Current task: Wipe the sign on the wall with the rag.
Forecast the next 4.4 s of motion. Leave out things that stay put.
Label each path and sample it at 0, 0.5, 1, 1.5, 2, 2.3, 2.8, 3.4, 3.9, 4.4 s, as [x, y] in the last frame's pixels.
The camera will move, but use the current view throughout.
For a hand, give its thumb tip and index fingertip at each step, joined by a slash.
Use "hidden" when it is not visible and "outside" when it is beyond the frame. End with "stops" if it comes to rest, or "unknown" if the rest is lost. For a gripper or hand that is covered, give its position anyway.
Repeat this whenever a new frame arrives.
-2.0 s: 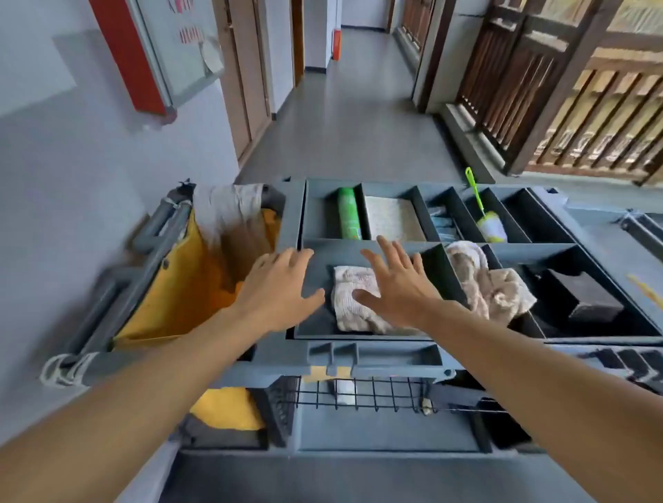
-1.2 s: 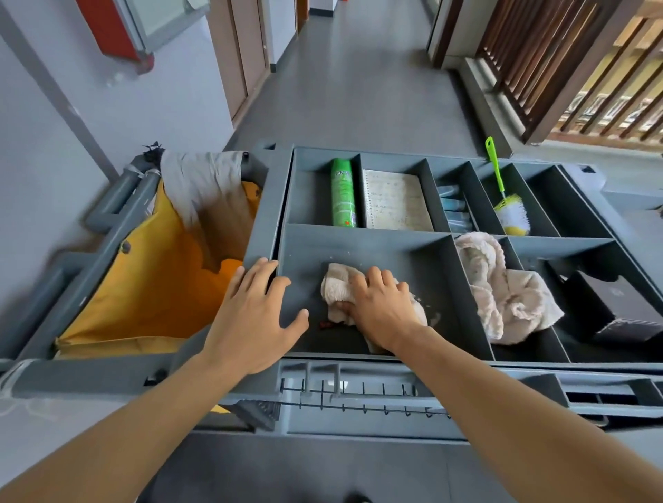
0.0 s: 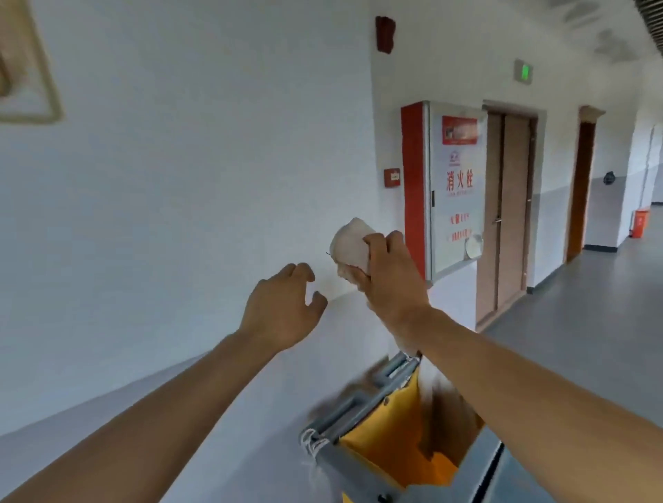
off-white rag with red tag: [354, 252] [121, 195] outside outside outside outside outside outside [41, 79] [51, 138]
left hand: [321, 289]/[313, 273] [50, 241]/[39, 214] outside outside outside outside outside outside outside outside
right hand: [352, 266]/[368, 241] [116, 186]/[147, 166] outside outside [9, 19]/outside outside outside outside [43, 95]/[66, 93] [59, 160]/[73, 143]

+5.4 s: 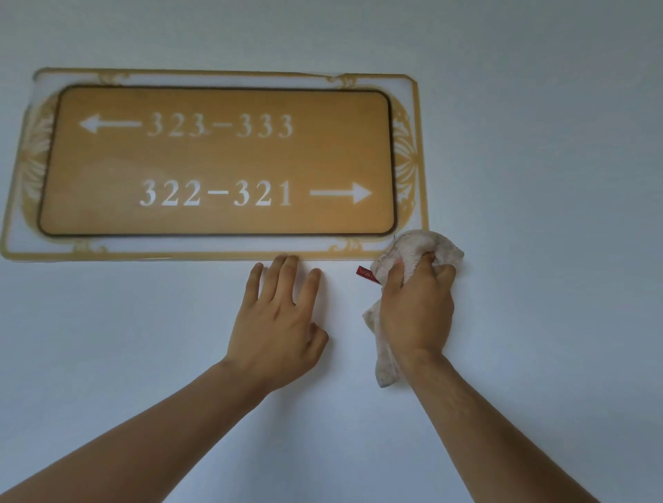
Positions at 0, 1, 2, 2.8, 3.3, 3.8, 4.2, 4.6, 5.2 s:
off-white rag with red tag: [406, 268] [285, 267] [117, 266] outside outside outside [23, 68] [30, 75] [11, 106]
left hand: [309, 327]/[306, 278] [222, 308]/[226, 265] outside/[16, 245] outside outside outside outside outside outside
right hand: [405, 261]/[421, 260] [274, 264]/[306, 258] [98, 261]/[143, 264] outside/[19, 252] outside outside [6, 60]/[33, 55] [10, 66]/[32, 45] [4, 105]/[14, 97]

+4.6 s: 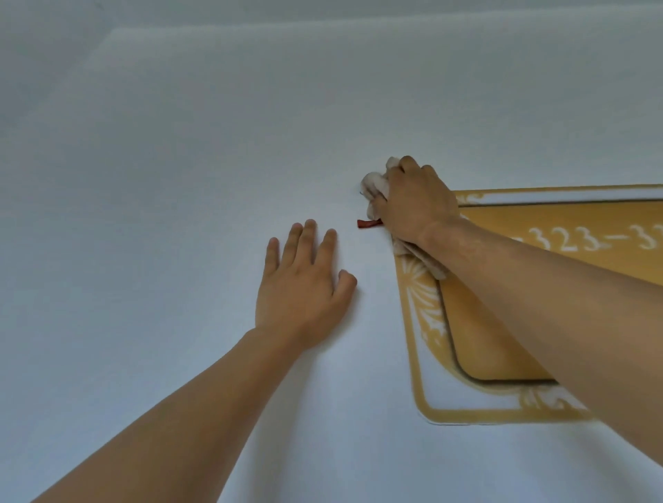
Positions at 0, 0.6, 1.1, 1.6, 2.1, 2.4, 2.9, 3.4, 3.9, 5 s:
off-white rag with red tag: [382, 199] [378, 227] [387, 278] [405, 400] [468, 464] [494, 455] [473, 244] [386, 198] [394, 202] [397, 204]
left hand: [342, 268]/[328, 225] [340, 280]/[327, 236] [345, 332]/[321, 279] [359, 404]/[330, 334] [354, 428]/[328, 353] [353, 428]/[326, 355] [423, 297]/[392, 269] [449, 271]/[419, 229] [447, 272]/[423, 233] [447, 270]/[423, 241]
right hand: [377, 192]/[390, 174] [380, 227]/[378, 219] [389, 285]/[387, 284] [443, 432]/[430, 407] outside/[480, 469] [508, 482]/[481, 434] [473, 243]/[463, 216] [386, 183]/[386, 175] [385, 193]/[400, 196] [386, 194]/[391, 194]

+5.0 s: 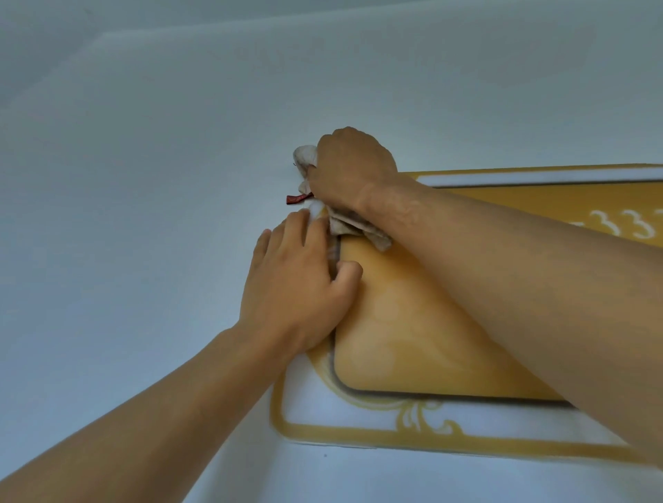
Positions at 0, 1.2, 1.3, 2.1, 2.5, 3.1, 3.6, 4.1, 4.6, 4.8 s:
off-white rag with red tag: [319, 189] [550, 179] [585, 177] outside outside outside outside outside outside outside
left hand: [344, 259]/[333, 228] [645, 226]/[574, 216] outside/[608, 215] outside outside outside outside outside outside outside
right hand: [304, 177]/[311, 177] [544, 159]/[540, 168] [580, 157]/[575, 167] outside outside outside outside outside outside outside

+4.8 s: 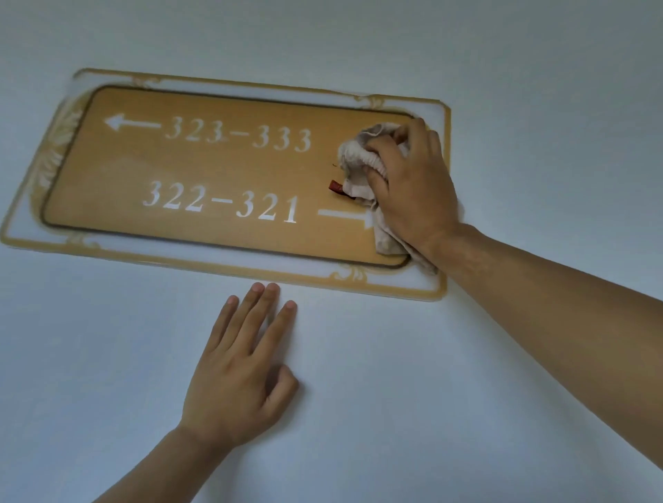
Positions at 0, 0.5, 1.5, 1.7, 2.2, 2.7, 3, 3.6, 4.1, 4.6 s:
off-white rag with red tag: [368, 174] [401, 109] [392, 174] [382, 220] [363, 348] [413, 117] [405, 100] [392, 109] [368, 118] [338, 140]
left hand: [280, 360]/[290, 301] [276, 356]/[285, 303] [276, 228]/[258, 181] [275, 227]/[258, 181] [267, 238]/[257, 195] [248, 248]/[249, 217] [246, 245]/[247, 215] stops
right hand: [375, 165]/[373, 139] [397, 95]/[418, 86] [388, 146]/[406, 157] [380, 198]/[400, 210] [357, 325]/[380, 330] [420, 75]/[446, 87] [407, 64]/[434, 68] [384, 77]/[411, 76] [360, 96]/[383, 88] [330, 128]/[354, 115]

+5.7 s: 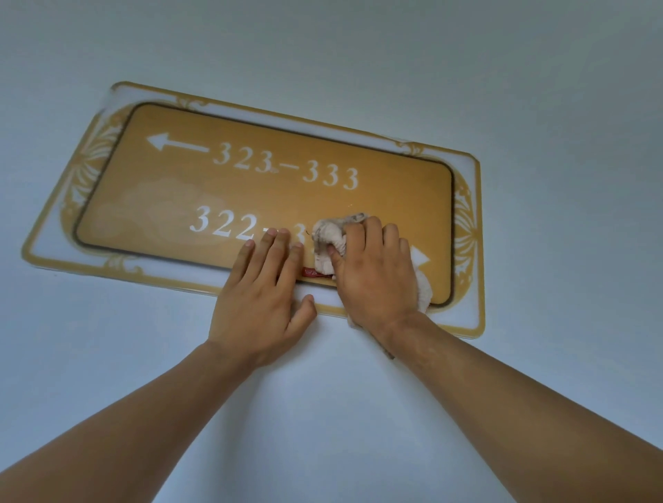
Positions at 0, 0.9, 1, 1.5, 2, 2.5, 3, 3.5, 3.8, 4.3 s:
off-white rag with red tag: [340, 249] [305, 315] [300, 321] [382, 171] [388, 139] [351, 138] [312, 172] [269, 238] [252, 277] [211, 316]
left hand: [307, 294]/[294, 244] [215, 276]/[201, 241] [214, 276]/[203, 239] [214, 280]/[206, 242] [213, 278]/[206, 241] [215, 280]/[206, 243] [223, 288]/[205, 243] [216, 295]/[206, 246] [202, 301]/[205, 251] [153, 309]/[163, 266]
right hand: [337, 246]/[357, 236] [321, 364]/[320, 300] [327, 357]/[316, 305] [383, 147]/[410, 139] [391, 116]/[410, 110] [351, 124]/[370, 120] [303, 162]/[319, 152] [264, 231]/[282, 218] [246, 271]/[264, 258] [213, 310]/[231, 301]

